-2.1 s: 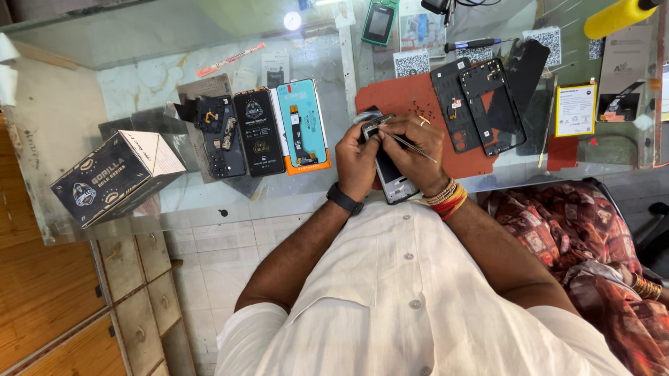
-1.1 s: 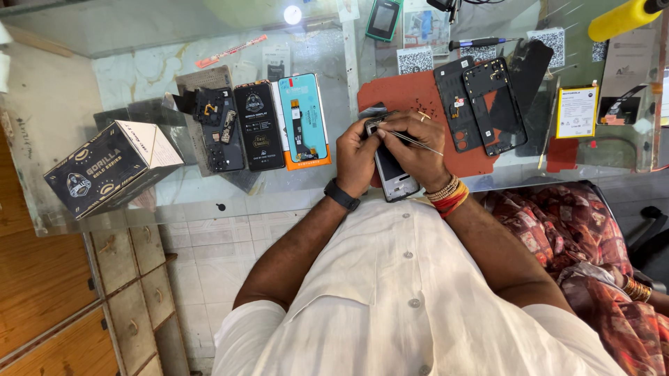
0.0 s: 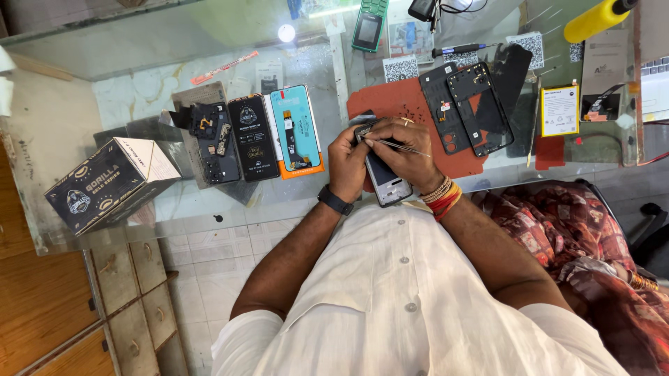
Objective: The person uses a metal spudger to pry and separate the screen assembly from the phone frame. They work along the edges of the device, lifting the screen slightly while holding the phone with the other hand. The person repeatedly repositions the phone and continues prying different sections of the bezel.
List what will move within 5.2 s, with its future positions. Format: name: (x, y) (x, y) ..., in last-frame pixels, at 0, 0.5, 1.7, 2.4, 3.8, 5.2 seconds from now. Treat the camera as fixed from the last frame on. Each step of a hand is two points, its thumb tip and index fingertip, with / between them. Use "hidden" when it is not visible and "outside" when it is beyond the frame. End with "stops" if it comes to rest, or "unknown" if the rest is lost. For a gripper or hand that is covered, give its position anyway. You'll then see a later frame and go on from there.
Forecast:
silver phone frame with black panel: (383, 165) (382, 165) (383, 163) (362, 155) (379, 151) (382, 152)
metal tweezers (prying tool): (398, 146) (393, 142) (405, 140) outside (397, 136) (395, 138)
left hand: (370, 138)/(373, 126) (373, 139)/(376, 124) (373, 138)/(374, 125) (352, 134)/(355, 122) (372, 128)/(374, 115) (372, 131)/(374, 119)
right hand: (369, 141)/(371, 137) (372, 145)/(374, 140) (376, 133)/(378, 130) outside (372, 131)/(378, 127) (373, 131)/(378, 127)

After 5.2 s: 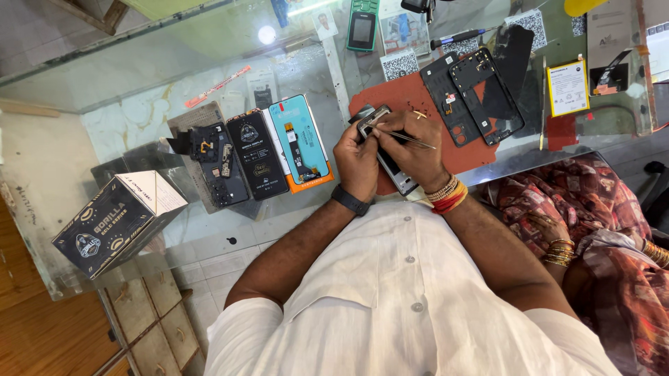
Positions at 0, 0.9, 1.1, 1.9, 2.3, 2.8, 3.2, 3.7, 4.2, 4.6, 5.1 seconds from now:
metal tweezers (prying tool): (402, 137) (406, 136) (407, 136) (411, 132) (414, 128) (414, 129) (414, 130) (416, 127) (415, 128) (413, 129) (409, 138)
right hand: (378, 132)/(383, 128) (382, 129)/(386, 126) (383, 129)/(387, 126) (387, 123)/(392, 120) (392, 119)/(397, 117) (390, 121)/(395, 117) (390, 121)/(396, 118) (391, 116)/(398, 115) (393, 117)/(398, 115) (396, 117)/(399, 116) (391, 122)/(395, 122)

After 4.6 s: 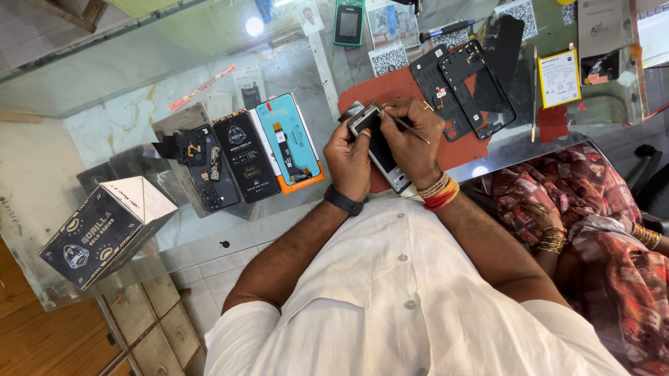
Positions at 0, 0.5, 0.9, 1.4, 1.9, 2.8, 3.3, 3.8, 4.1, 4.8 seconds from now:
metal tweezers (prying tool): (405, 125) (400, 134) (398, 137) (399, 137) (399, 136) (400, 133) (403, 129) (398, 132) (401, 134) (395, 99)
right hand: (387, 113)/(390, 112) (382, 119)/(386, 119) (379, 121)/(383, 121) (381, 123)/(384, 121) (381, 120)/(385, 119) (383, 117)/(388, 117) (382, 115)/(388, 113) (377, 121)/(383, 118) (378, 121)/(382, 119) (369, 107)/(373, 106)

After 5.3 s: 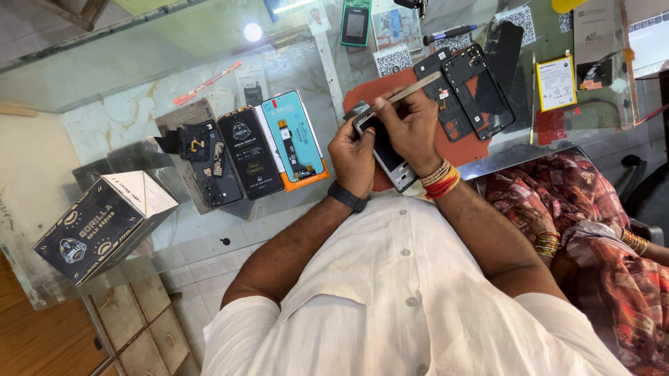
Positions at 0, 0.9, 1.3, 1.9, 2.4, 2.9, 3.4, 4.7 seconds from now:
metal tweezers (prying tool): (405, 93) (402, 134) (399, 135) (399, 136) (400, 134) (415, 124) (409, 132) (413, 135)
left hand: (372, 129)/(371, 116) (371, 125)/(373, 115) (369, 126)/(372, 116) (369, 127)/(372, 115) (371, 127)/(375, 116) (376, 133)/(378, 115) (373, 133)/(377, 116) (354, 124)/(371, 120)
right hand: (380, 98)/(384, 97) (374, 123)/(382, 121) (373, 126)/(380, 123) (373, 126)/(380, 123) (370, 126)/(376, 122) (383, 123)/(390, 119) (378, 126)/(386, 125) (377, 132)/(387, 130)

